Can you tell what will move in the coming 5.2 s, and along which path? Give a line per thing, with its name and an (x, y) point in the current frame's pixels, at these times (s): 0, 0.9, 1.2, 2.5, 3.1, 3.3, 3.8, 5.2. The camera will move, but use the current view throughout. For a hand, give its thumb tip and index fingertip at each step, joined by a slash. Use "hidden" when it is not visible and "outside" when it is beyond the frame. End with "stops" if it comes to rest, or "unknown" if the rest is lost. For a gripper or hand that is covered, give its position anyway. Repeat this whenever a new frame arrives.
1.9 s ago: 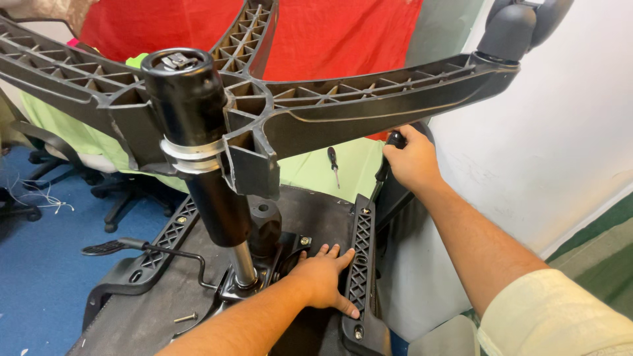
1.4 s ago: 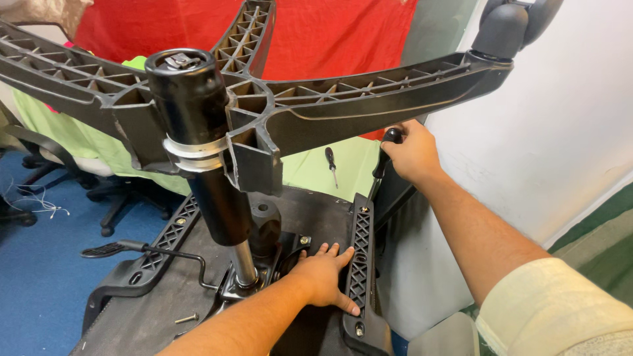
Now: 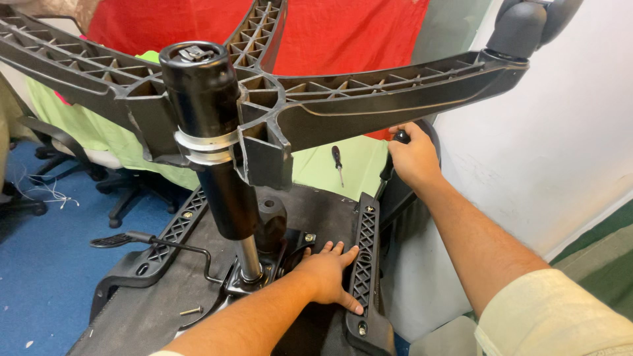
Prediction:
large black-handled screwdriver: (392, 158) (390, 159) (391, 157) (393, 159) (387, 156) (390, 158) (393, 155) (351, 177)
right hand: (393, 146)/(393, 134) (382, 136)/(388, 132) (391, 137)/(394, 119) (396, 141)/(396, 128) (386, 141)/(387, 126) (381, 134)/(390, 126) (397, 140)/(395, 127) (370, 198)/(377, 198)

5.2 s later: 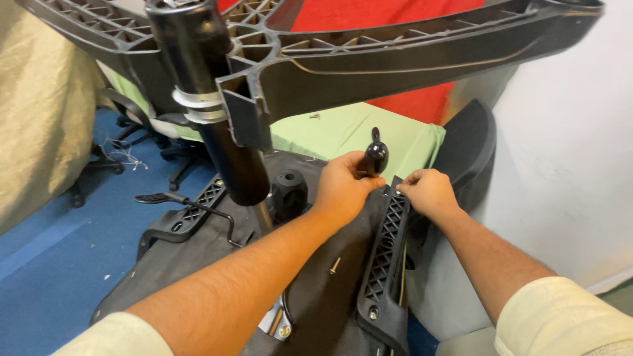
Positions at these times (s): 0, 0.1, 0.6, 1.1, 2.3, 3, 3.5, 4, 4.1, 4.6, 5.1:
large black-handled screwdriver: (376, 162) (376, 170) (370, 194) (349, 198) (281, 256) (220, 235) (188, 209) (166, 181) (173, 169) (198, 143) (189, 137)
brass-coloured bolt: (399, 192) hidden hidden hidden (339, 279) hidden hidden hidden hidden hidden hidden
left hand: (381, 181)/(380, 165) (384, 190)/(382, 173) (380, 216)/(379, 198) (363, 219)/(358, 201) (305, 267)/(293, 249) (229, 260)/(224, 229) (191, 249)/(198, 224) (178, 228)/(181, 202) (176, 217)/(179, 198) (193, 192)/(199, 183) (214, 216)/(224, 196)
right hand: (397, 187)/(405, 187) (394, 192)/(409, 198) (403, 192)/(407, 192) (405, 197)/(409, 193) (332, 268)/(336, 256) (217, 249)/(228, 221) (160, 200)/(178, 180) (150, 169)/(168, 166) (156, 157)/(176, 154) (183, 132)/(203, 126) (175, 130)/(196, 124)

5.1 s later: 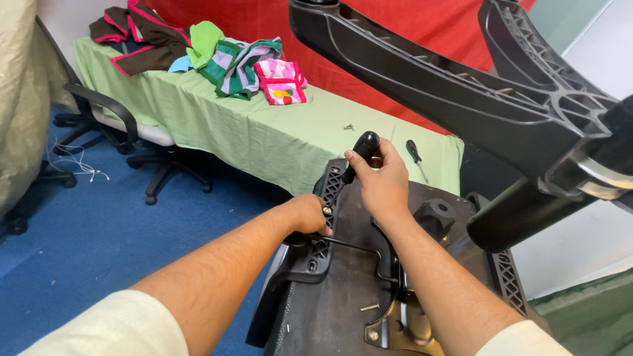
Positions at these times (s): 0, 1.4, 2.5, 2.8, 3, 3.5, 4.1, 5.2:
large black-handled screwdriver: (358, 160) (349, 156) (352, 154) (351, 156) (346, 154) (348, 156) (343, 153) (349, 154)
left hand: (329, 236)/(323, 212) (343, 182)/(347, 169) (347, 179)/(347, 166) (343, 182)/(345, 169) (346, 185)/(335, 174) (341, 182)/(342, 171) (342, 177)/(344, 164) (339, 178)/(346, 161)
right hand: (348, 152)/(360, 146) (339, 149)/(355, 136) (348, 146)/(344, 133) (342, 138)/(345, 124) (342, 144)/(357, 118) (337, 148)/(341, 135) (344, 147)/(339, 129) (344, 152)/(349, 121)

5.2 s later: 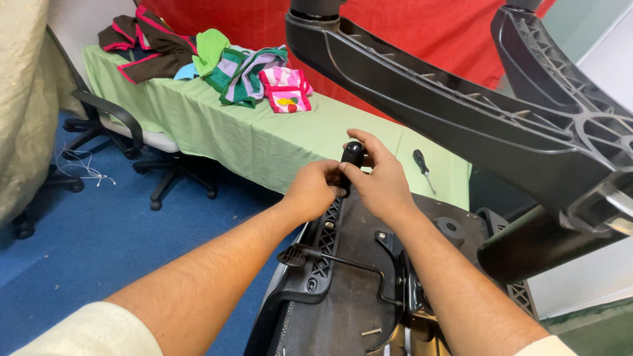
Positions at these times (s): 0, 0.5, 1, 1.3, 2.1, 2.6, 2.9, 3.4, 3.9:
left hand: (340, 192)/(348, 174) (345, 192)/(342, 176) (348, 192)/(342, 179) (349, 196)/(339, 182) (343, 192)/(350, 177) (350, 201)/(339, 184) (349, 191)/(349, 178) (347, 198)/(333, 187) (351, 195)/(346, 180)
right hand: (343, 168)/(349, 134) (353, 166)/(346, 138) (354, 164)/(344, 138) (338, 161)/(338, 141) (346, 162)/(351, 141) (338, 161)/(349, 130) (347, 165)/(343, 146) (339, 162)/(346, 134) (333, 161)/(337, 144)

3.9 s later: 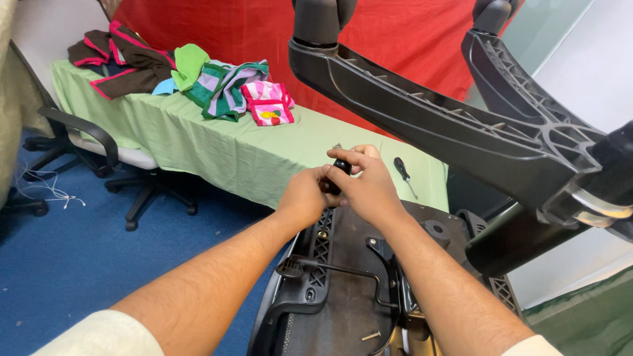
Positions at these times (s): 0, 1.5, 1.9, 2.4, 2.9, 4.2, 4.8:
brass-coloured bolt: (322, 234) (313, 234) (316, 237) (331, 235) (336, 235) (324, 232) (326, 231)
right hand: (326, 171)/(329, 154) (310, 172)/(315, 154) (328, 176)/(329, 152) (323, 177)/(322, 160) (339, 176)/(328, 157) (343, 177)/(333, 153) (342, 169)/(334, 150)

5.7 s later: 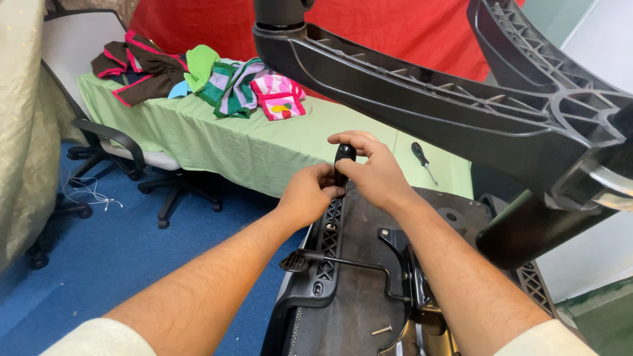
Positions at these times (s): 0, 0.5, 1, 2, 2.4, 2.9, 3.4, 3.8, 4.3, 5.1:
left hand: (342, 192)/(342, 179) (344, 194)/(333, 181) (347, 199)/(330, 190) (342, 196)/(335, 180) (344, 200)/(331, 190) (342, 194)/(340, 183) (346, 201)/(332, 184) (338, 194)/(337, 180) (342, 198)/(332, 180) (344, 193)/(337, 176)
right hand: (341, 165)/(329, 143) (340, 162)/(330, 146) (333, 163)/(337, 132) (341, 159)/(329, 145) (332, 161)/(331, 140) (339, 170)/(327, 152) (328, 170)/(321, 145) (337, 174)/(323, 156) (327, 169)/(324, 138) (331, 170)/(322, 150)

